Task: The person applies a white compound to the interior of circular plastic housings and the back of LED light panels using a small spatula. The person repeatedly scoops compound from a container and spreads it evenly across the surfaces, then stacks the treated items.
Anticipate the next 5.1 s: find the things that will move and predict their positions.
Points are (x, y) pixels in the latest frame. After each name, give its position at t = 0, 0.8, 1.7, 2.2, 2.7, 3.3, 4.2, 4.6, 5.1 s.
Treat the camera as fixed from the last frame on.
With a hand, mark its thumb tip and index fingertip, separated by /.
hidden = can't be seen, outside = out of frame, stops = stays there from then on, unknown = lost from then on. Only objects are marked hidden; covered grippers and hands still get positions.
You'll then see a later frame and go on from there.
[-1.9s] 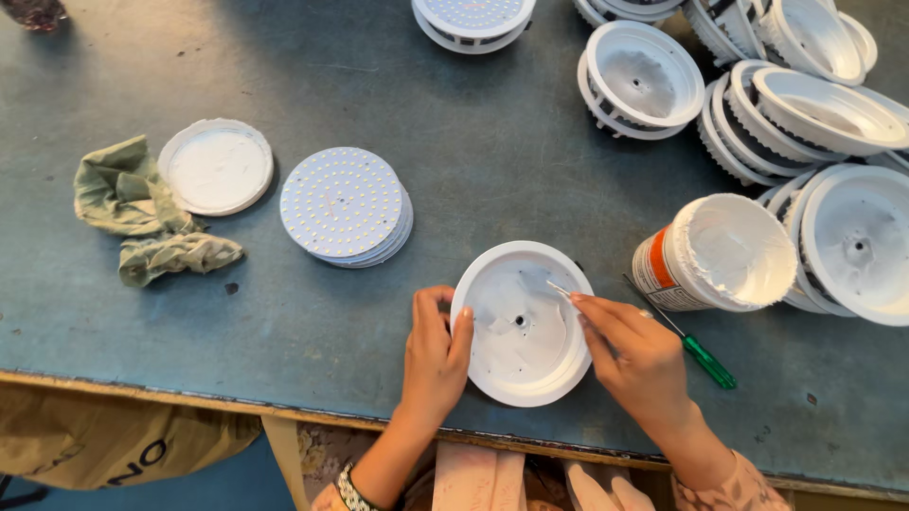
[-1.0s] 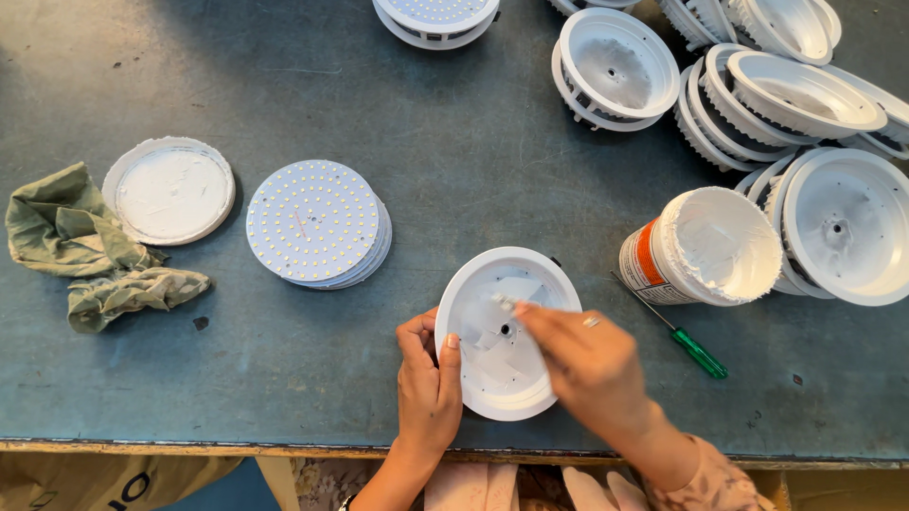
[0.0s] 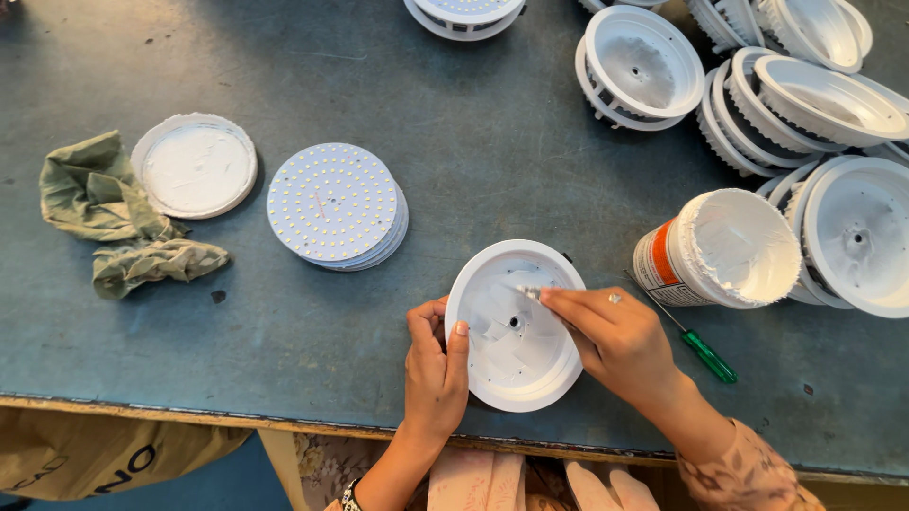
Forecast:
small metal spatula: (530, 292) (520, 290) (598, 305) (594, 307) (769, 244) (757, 254) (761, 261) (569, 399) (534, 405)
round white lamp housing: (514, 325) (519, 323) (520, 307) stops
round LED panel: (332, 202) (332, 202) (341, 204) (342, 194) (302, 326) (299, 338) (558, 369) (523, 377) (503, 389)
left hand: (460, 321)/(449, 307) (462, 322)/(449, 304) (393, 245)/(331, 129) (389, 231)/(330, 135) (306, 293)/(329, 262) (272, 306)/(305, 283) (481, 360)/(521, 277) (435, 368)/(508, 263) (408, 365)/(508, 275)
right hand: (560, 320)/(545, 294) (535, 321)/(520, 297) (620, 303)/(608, 289) (618, 306)/(603, 293) (796, 250)/(775, 236) (768, 255)/(744, 249) (796, 277)/(787, 257) (632, 421)/(607, 418) (581, 445)/(563, 428)

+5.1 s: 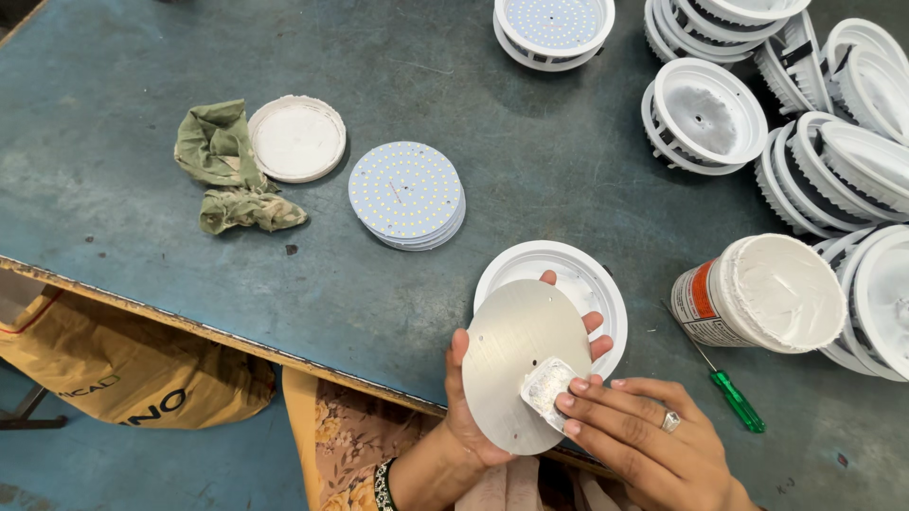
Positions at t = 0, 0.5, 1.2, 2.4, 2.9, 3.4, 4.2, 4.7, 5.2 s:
small metal spatula: (551, 392) (545, 397) (583, 348) (582, 372) (562, 356) (536, 376) (525, 392) (544, 365) (517, 384)
round LED panel: (525, 366) (507, 345) (480, 315) (513, 333) (508, 348) (498, 351) (482, 340) (481, 337) (474, 335)
left hand: (448, 328)/(546, 278) (428, 305)/(516, 266) (412, 311)/(460, 238) (434, 321)/(496, 253) (463, 374)/(475, 254) (456, 382)/(467, 261) (454, 378)/(434, 261) (428, 359)/(440, 254) (414, 352)/(436, 252)
right hand: (589, 435)/(575, 416) (582, 437)/(572, 425) (632, 375)/(625, 351) (609, 354)/(587, 343) (610, 384)/(605, 371) (575, 396)/(568, 384) (566, 420)/(557, 407) (589, 388)/(587, 373) (549, 420)/(542, 404)

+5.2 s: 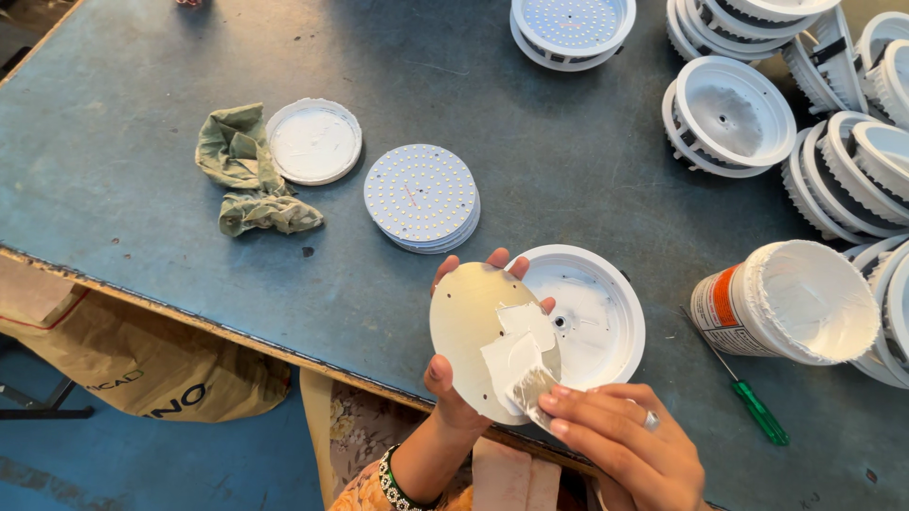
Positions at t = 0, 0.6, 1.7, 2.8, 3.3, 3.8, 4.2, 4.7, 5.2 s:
small metal spatula: (537, 393) (542, 337) (549, 392) (621, 382) (612, 388) (623, 373) (619, 377) (523, 352) (508, 386)
round LED panel: (494, 342) (497, 343) (487, 331) (511, 327) (514, 331) (517, 332) (495, 340) (492, 335) (467, 329)
left hand: (433, 358)/(456, 256) (442, 363)/(457, 255) (428, 342)/(443, 254) (390, 329)/(422, 264) (380, 303)/(463, 240) (393, 311)/(521, 263) (379, 372)/(476, 247) (409, 385)/(452, 251) (389, 354)/(423, 261)
right hand: (570, 432)/(563, 415) (585, 359)/(573, 337) (594, 413)/(577, 401) (666, 358)/(650, 352) (656, 362)/(640, 356) (664, 346)/(645, 336) (659, 352)/(642, 346) (563, 389)/(545, 371) (533, 429)/(519, 412)

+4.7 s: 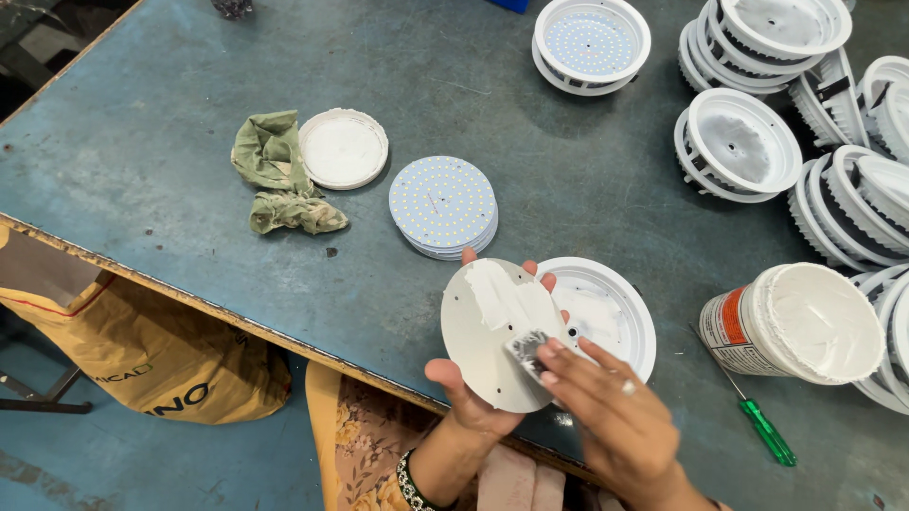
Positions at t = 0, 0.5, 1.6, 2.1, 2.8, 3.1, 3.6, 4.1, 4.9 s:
small metal spatula: (533, 353) (516, 387) (544, 344) (546, 350) (563, 377) (555, 335) (550, 368) (546, 306) (534, 295)
round LED panel: (504, 335) (479, 329) (505, 326) (513, 323) (510, 316) (523, 320) (502, 307) (530, 328) (518, 326)
left hand: (425, 376)/(467, 255) (405, 347)/(438, 264) (453, 345)/(489, 245) (472, 351)/(494, 244) (464, 329)/(481, 242) (474, 334)/(498, 240) (453, 323)/(469, 234) (488, 378)/(504, 248) (483, 385)/(492, 247)
right hand: (570, 391)/(554, 372) (539, 431)/(526, 412) (587, 368)/(568, 343) (586, 373)/(572, 352) (604, 396)/(591, 381) (591, 357)/(583, 340) (590, 393)/(581, 370) (591, 331)/(578, 304) (562, 310)/(554, 288)

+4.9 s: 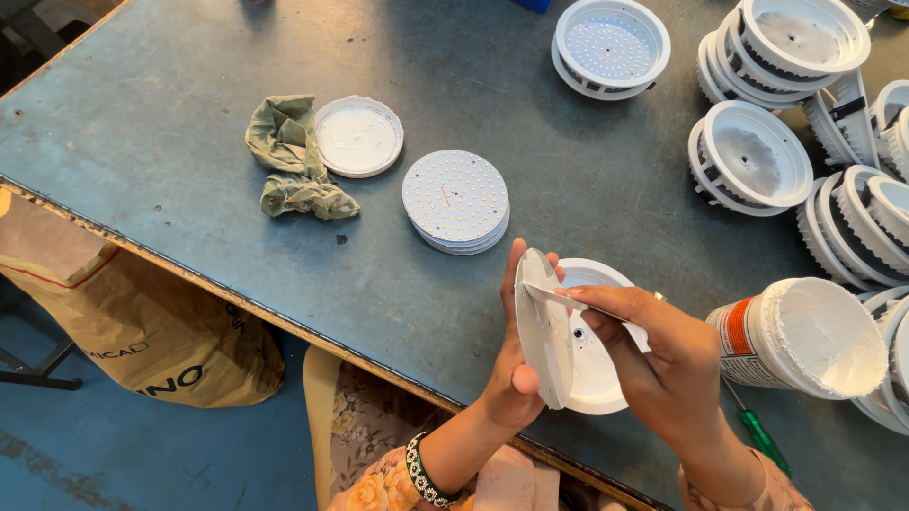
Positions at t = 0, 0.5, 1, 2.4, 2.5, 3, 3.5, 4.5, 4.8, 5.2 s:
small metal spatula: (561, 298) (546, 313) (539, 320) (553, 355) (553, 362) (578, 345) (582, 345) (721, 365) (710, 378) (690, 388)
round LED panel: (543, 328) (539, 323) (546, 321) (537, 323) (537, 321) (547, 320) (566, 329) (613, 331) (608, 327) (599, 333)
left hand: (512, 384)/(516, 248) (502, 357)/(507, 246) (479, 325)/(520, 249) (456, 288)/(526, 250) (457, 292)/(521, 248) (486, 341)/(527, 238) (544, 386)/(538, 245) (622, 429)/(677, 326) (611, 405)/(638, 298) (587, 433)/(587, 363)
right hand: (589, 315)/(582, 293) (577, 336)/(566, 307) (570, 354)/(557, 324) (598, 389)/(576, 368) (597, 395)/(580, 374) (623, 375)/(618, 348) (612, 380)/(610, 352) (742, 379)/(744, 361) (730, 390)/(726, 372) (711, 399)/(706, 378)

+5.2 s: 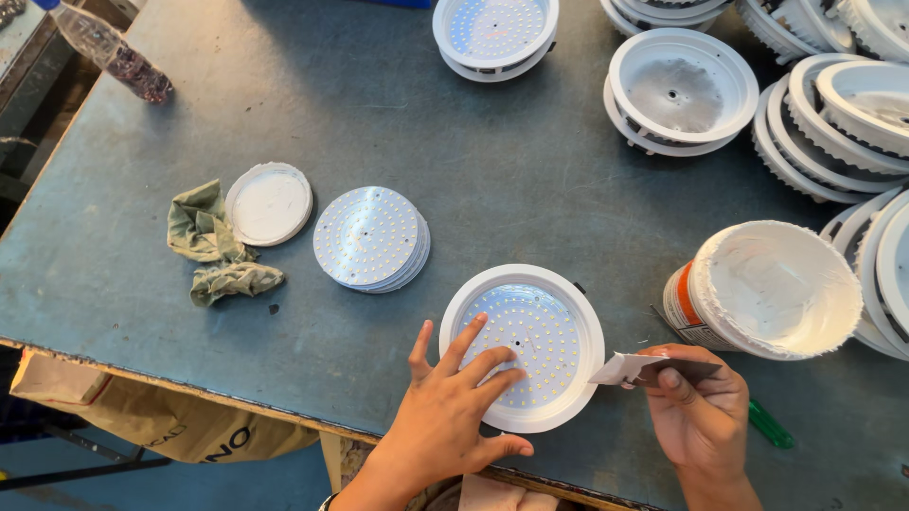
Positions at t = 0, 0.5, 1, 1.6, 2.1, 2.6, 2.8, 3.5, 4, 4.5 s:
small metal spatula: (648, 369) (649, 368) (655, 333) (645, 339) (641, 353) (670, 338) (684, 387) (620, 365) (545, 329) (538, 339)
round white lamp housing: (521, 348) (518, 347) (504, 299) outside outside outside outside hidden hidden hidden
round LED panel: (518, 345) (514, 344) (504, 302) (487, 0) outside outside outside hidden hidden hidden
round white lamp housing: (682, 85) (682, 85) (682, 85) (682, 85) (682, 85) (662, 76) (570, 242) (551, 390) (539, 383) (535, 382)
left hand: (531, 452)/(519, 376) (510, 438)/(519, 379) (481, 362)/(501, 347) (490, 54)/(489, 47) (573, 85)/(579, 33) (624, 142)/(638, 132) (531, 312)/(552, 299) (506, 356)/(510, 321) (492, 354)/(501, 319) (493, 353)/(500, 318)
right hand: (672, 376)/(663, 353) (674, 374)/(662, 348) (680, 332)/(676, 314) (676, 330)/(662, 313) (673, 349)/(659, 330) (698, 334)/(687, 317) (725, 376)/(706, 360) (629, 364)/(624, 344) (575, 354)/(548, 329) (571, 371)/(542, 344)

